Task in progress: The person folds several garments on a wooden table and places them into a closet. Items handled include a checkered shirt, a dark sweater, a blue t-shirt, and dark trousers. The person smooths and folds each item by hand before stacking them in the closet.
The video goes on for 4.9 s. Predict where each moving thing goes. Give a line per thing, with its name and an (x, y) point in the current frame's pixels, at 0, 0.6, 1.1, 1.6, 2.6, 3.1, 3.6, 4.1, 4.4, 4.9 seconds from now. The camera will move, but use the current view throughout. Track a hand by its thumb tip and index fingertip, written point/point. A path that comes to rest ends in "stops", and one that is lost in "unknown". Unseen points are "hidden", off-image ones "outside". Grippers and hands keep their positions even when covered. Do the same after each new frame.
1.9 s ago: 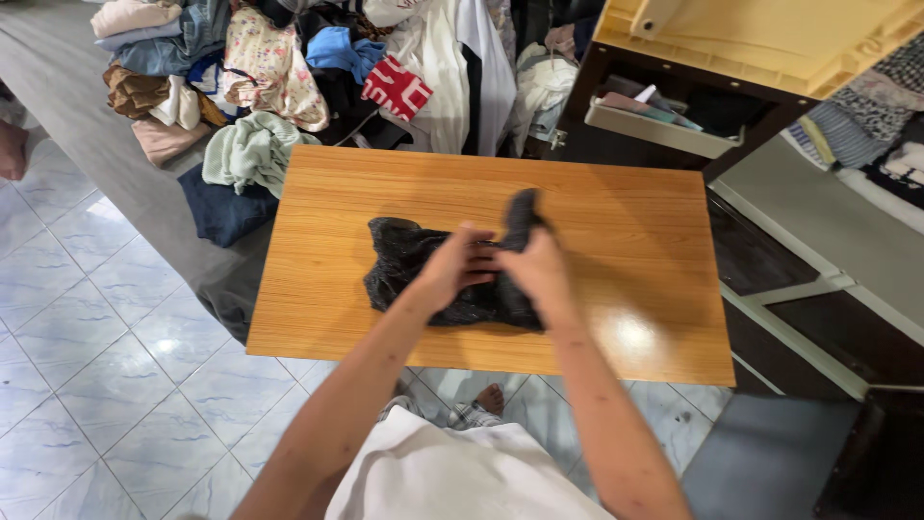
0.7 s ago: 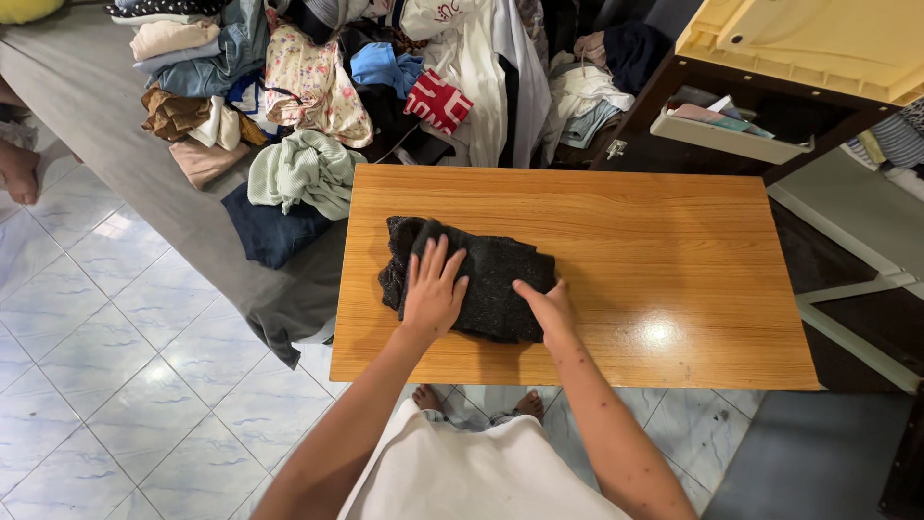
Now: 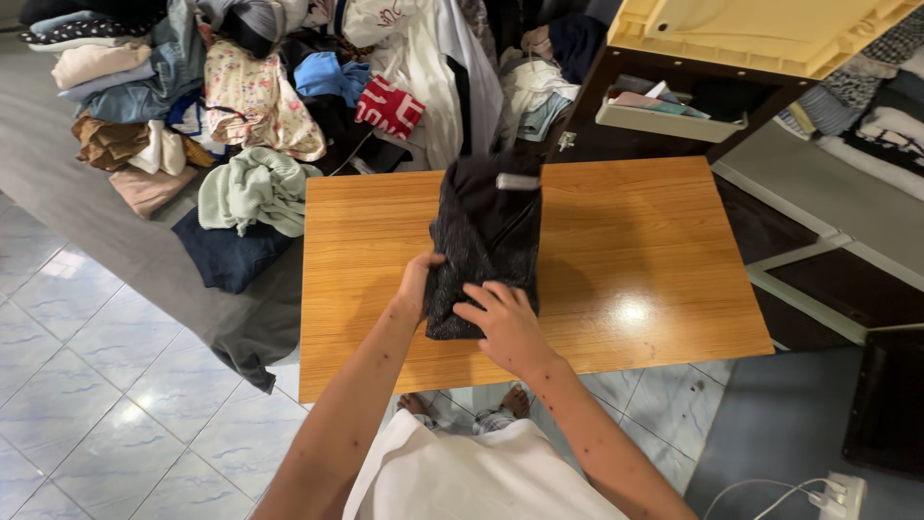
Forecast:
dark speckled sweater: (487, 248) (503, 282) (671, 262) (833, 220) (839, 133) (817, 127) (833, 126) (842, 102) (828, 106) (874, 99)
left hand: (442, 255)/(454, 256) (482, 260)/(468, 269) (650, 231)/(649, 238) (831, 189)/(819, 189) (803, 124)/(790, 93) (783, 131)/(791, 100) (801, 110)/(813, 79) (822, 138)/(812, 114) (809, 144)/(803, 116) (810, 153)/(816, 129)
right hand: (478, 343)/(457, 314) (523, 282)/(516, 285) (690, 273)/(669, 268) (852, 240)/(823, 231) (859, 143)/(838, 143) (816, 145)/(818, 136) (828, 139)/(844, 124) (825, 139)/(836, 119) (819, 139)/(824, 122) (829, 145)/(827, 134)

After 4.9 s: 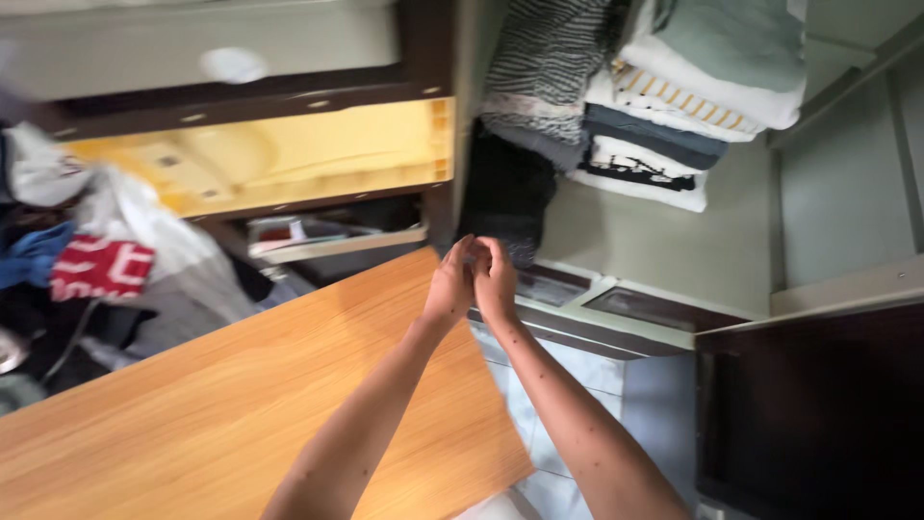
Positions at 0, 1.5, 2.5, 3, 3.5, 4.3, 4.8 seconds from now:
blue sleeveless t-shirt: (32, 256) (32, 256) (28, 260) outside outside (199, 474) (102, 477)
left hand: (469, 264)/(469, 236) outside outside outside outside outside outside/(98, 507)
right hand: (481, 254)/(477, 243) (12, 417)/(14, 406) (11, 266)/(39, 245) outside outside (273, 491)/(263, 448) (172, 481)/(177, 464)

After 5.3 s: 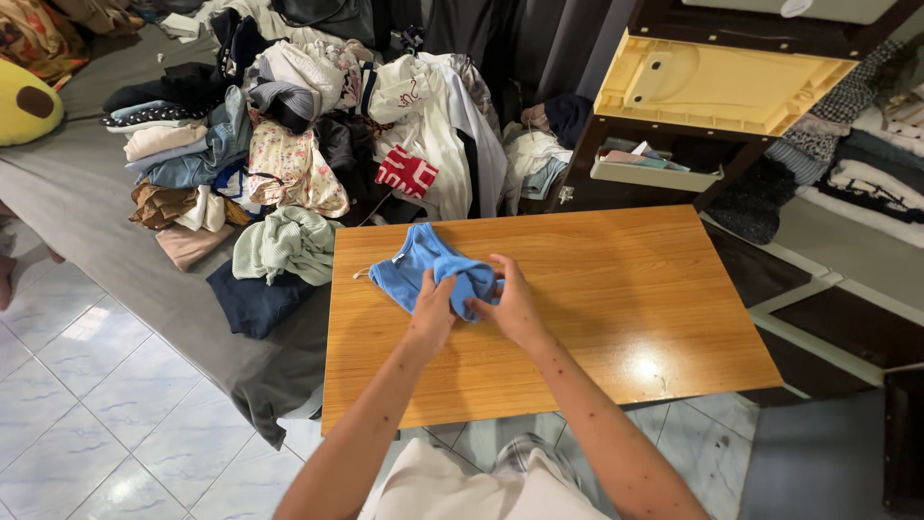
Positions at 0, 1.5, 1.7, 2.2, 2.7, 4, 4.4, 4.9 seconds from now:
blue sleeveless t-shirt: (435, 274) (575, 280) (572, 296) (528, 298) (564, 282) (515, 254) (518, 178) (520, 297)
left hand: (450, 280)/(448, 274) (582, 291)/(586, 274) (550, 279)/(534, 269) (432, 261)/(423, 267) (518, 280)/(533, 297) (446, 241)/(454, 238) (441, 174)/(459, 155) (463, 358)/(480, 340)
right hand: (471, 298)/(488, 261) (534, 220)/(519, 217) (526, 242)/(512, 242) (631, 243)/(601, 260) (540, 282)/(531, 251) (572, 266)/(567, 241) (598, 183)/(587, 141) (561, 363)/(543, 349)

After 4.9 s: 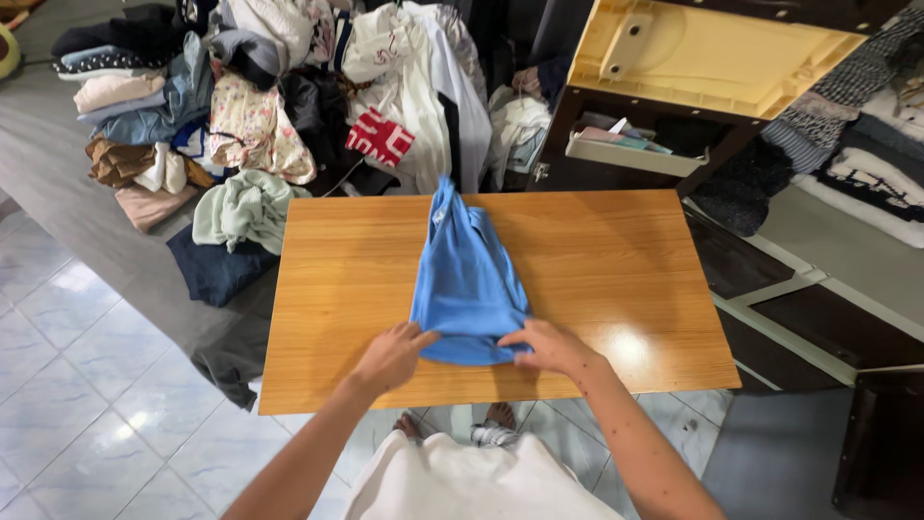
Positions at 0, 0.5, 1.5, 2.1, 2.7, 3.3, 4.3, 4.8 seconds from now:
blue sleeveless t-shirt: (466, 285) (467, 317) (465, 315) (484, 270) (486, 267) (479, 280) (487, 288) (468, 284)
left hand: (415, 344)/(433, 326) (455, 273)/(437, 255) (438, 223)/(434, 226) (419, 240)/(420, 231) (410, 305)/(413, 292) (395, 329)/(403, 306) (431, 288)/(436, 264) (372, 323)/(366, 306)
right hand: (517, 351)/(500, 335) (485, 263)/(488, 212) (508, 232)/(507, 242) (523, 235)/(533, 226) (526, 315)/(535, 311) (531, 361)/(522, 332) (512, 347)/(531, 307) (543, 326)/(560, 324)

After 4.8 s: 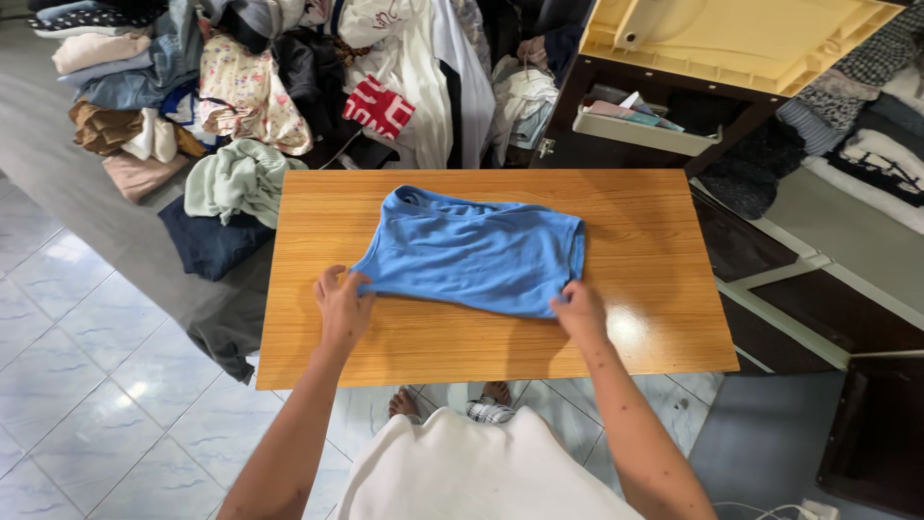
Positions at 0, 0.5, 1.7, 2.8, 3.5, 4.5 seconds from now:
blue sleeveless t-shirt: (472, 256) (485, 260) (467, 154) (474, 258) (488, 259) (486, 268)
left hand: (374, 294)/(368, 277) (416, 265)/(408, 263) (329, 154)/(330, 132) (485, 314)/(477, 306) (511, 315)/(510, 289) (485, 266)/(474, 222)
right hand: (547, 299)/(564, 297) (574, 251)/(573, 254) (598, 118)/(604, 112) (559, 288)/(571, 286) (586, 286)/(579, 284) (529, 248)/(546, 214)

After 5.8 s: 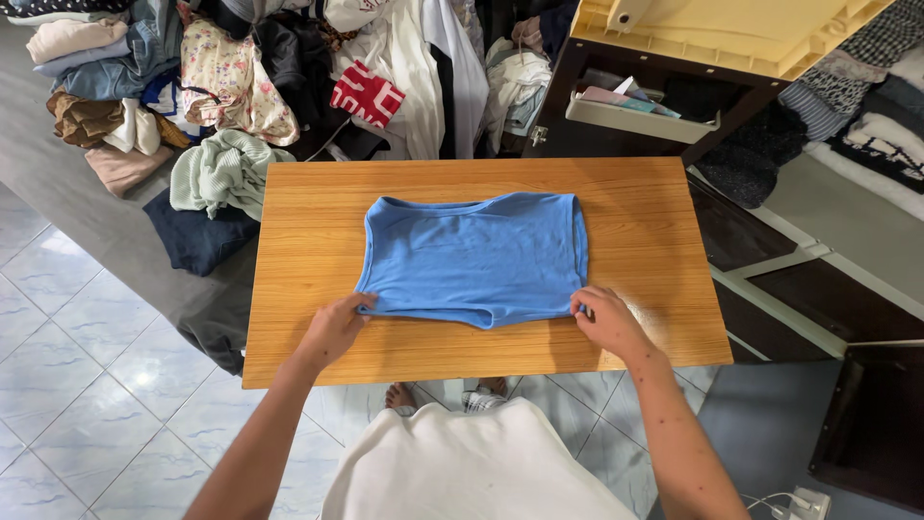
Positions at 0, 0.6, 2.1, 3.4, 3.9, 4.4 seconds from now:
blue sleeveless t-shirt: (474, 260) (471, 259) (465, 244) (477, 254) (451, 236) (443, 249)
left hand: (365, 318)/(372, 304) (361, 302)/(363, 293) (371, 231)/(361, 226) (498, 287)/(513, 250) (484, 270)/(471, 243) (416, 251)/(407, 246)
right hand: (577, 318)/(576, 312) (576, 282)/(578, 275) (560, 204)/(563, 184) (572, 256)/(575, 255) (475, 234)/(493, 204) (458, 259)/(466, 241)

